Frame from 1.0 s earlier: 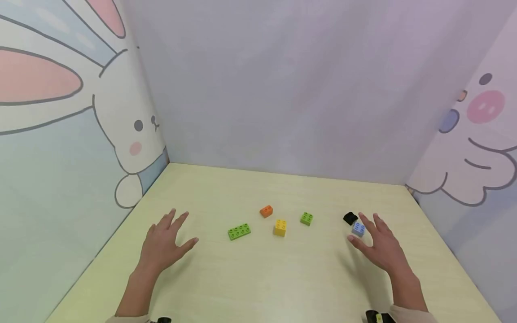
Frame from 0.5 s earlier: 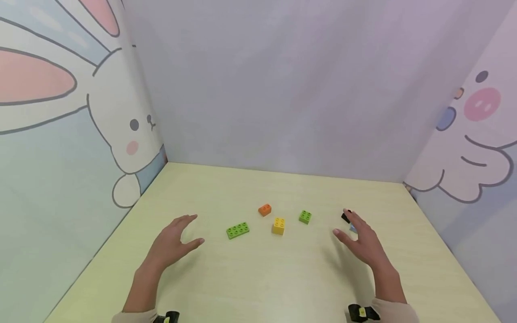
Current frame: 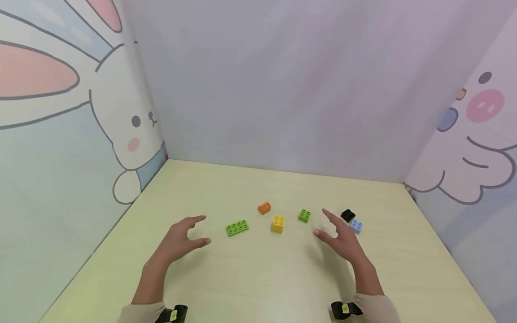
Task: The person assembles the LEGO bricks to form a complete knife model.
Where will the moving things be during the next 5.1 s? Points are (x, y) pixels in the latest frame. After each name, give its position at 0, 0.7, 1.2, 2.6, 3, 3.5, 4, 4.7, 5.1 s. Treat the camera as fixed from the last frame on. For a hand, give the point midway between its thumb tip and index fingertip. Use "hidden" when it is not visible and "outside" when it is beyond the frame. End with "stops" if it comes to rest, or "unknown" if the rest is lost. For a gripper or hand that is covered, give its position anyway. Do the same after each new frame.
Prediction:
long green LEGO plate: (237, 228) (237, 228) (237, 228) (237, 228) (238, 221) (251, 216) (259, 215) (268, 218) (274, 219)
left hand: (205, 230) (218, 228) (230, 227) (232, 234) (233, 227) (245, 222) (254, 220) (263, 221) (268, 222)
right hand: (321, 223) (300, 224) (289, 223) (282, 227) stops

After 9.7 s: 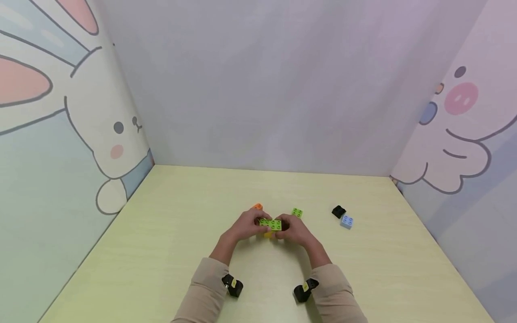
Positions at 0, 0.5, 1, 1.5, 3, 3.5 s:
right hand: (274, 233) (275, 233) (275, 231) (282, 228) (301, 214) (299, 217)

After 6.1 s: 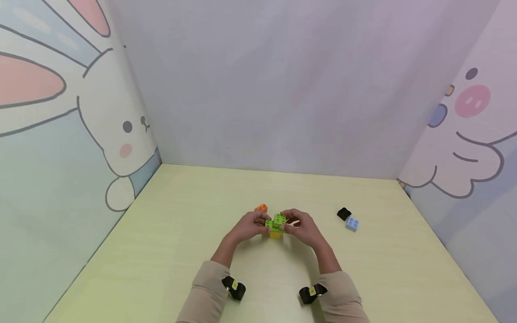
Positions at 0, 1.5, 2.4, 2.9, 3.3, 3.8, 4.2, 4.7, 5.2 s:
right hand: (282, 223) (278, 227) (278, 227) (280, 224) (285, 226) (301, 227) (314, 226) (334, 226) (348, 226)

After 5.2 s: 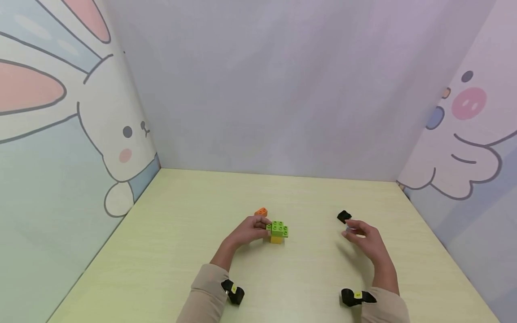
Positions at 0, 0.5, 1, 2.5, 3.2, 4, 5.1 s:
light blue LEGO brick: (349, 229) (349, 229) (349, 229) (347, 227) (331, 220) (310, 217) (287, 219)
right hand: (348, 229) (362, 227) (361, 225) (351, 230) (334, 222) (313, 221) (288, 222)

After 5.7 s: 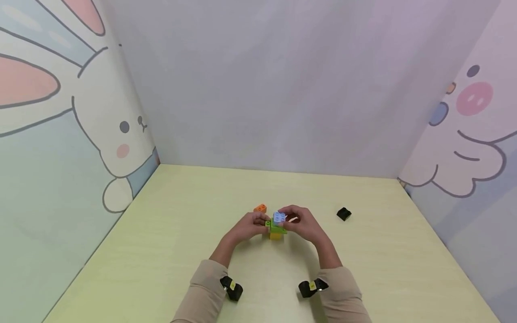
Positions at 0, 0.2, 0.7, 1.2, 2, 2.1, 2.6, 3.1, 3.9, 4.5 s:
right hand: (280, 221) (278, 222) (278, 223) (277, 224) (283, 219) (285, 218) (300, 220) (314, 218) (336, 218) (350, 213)

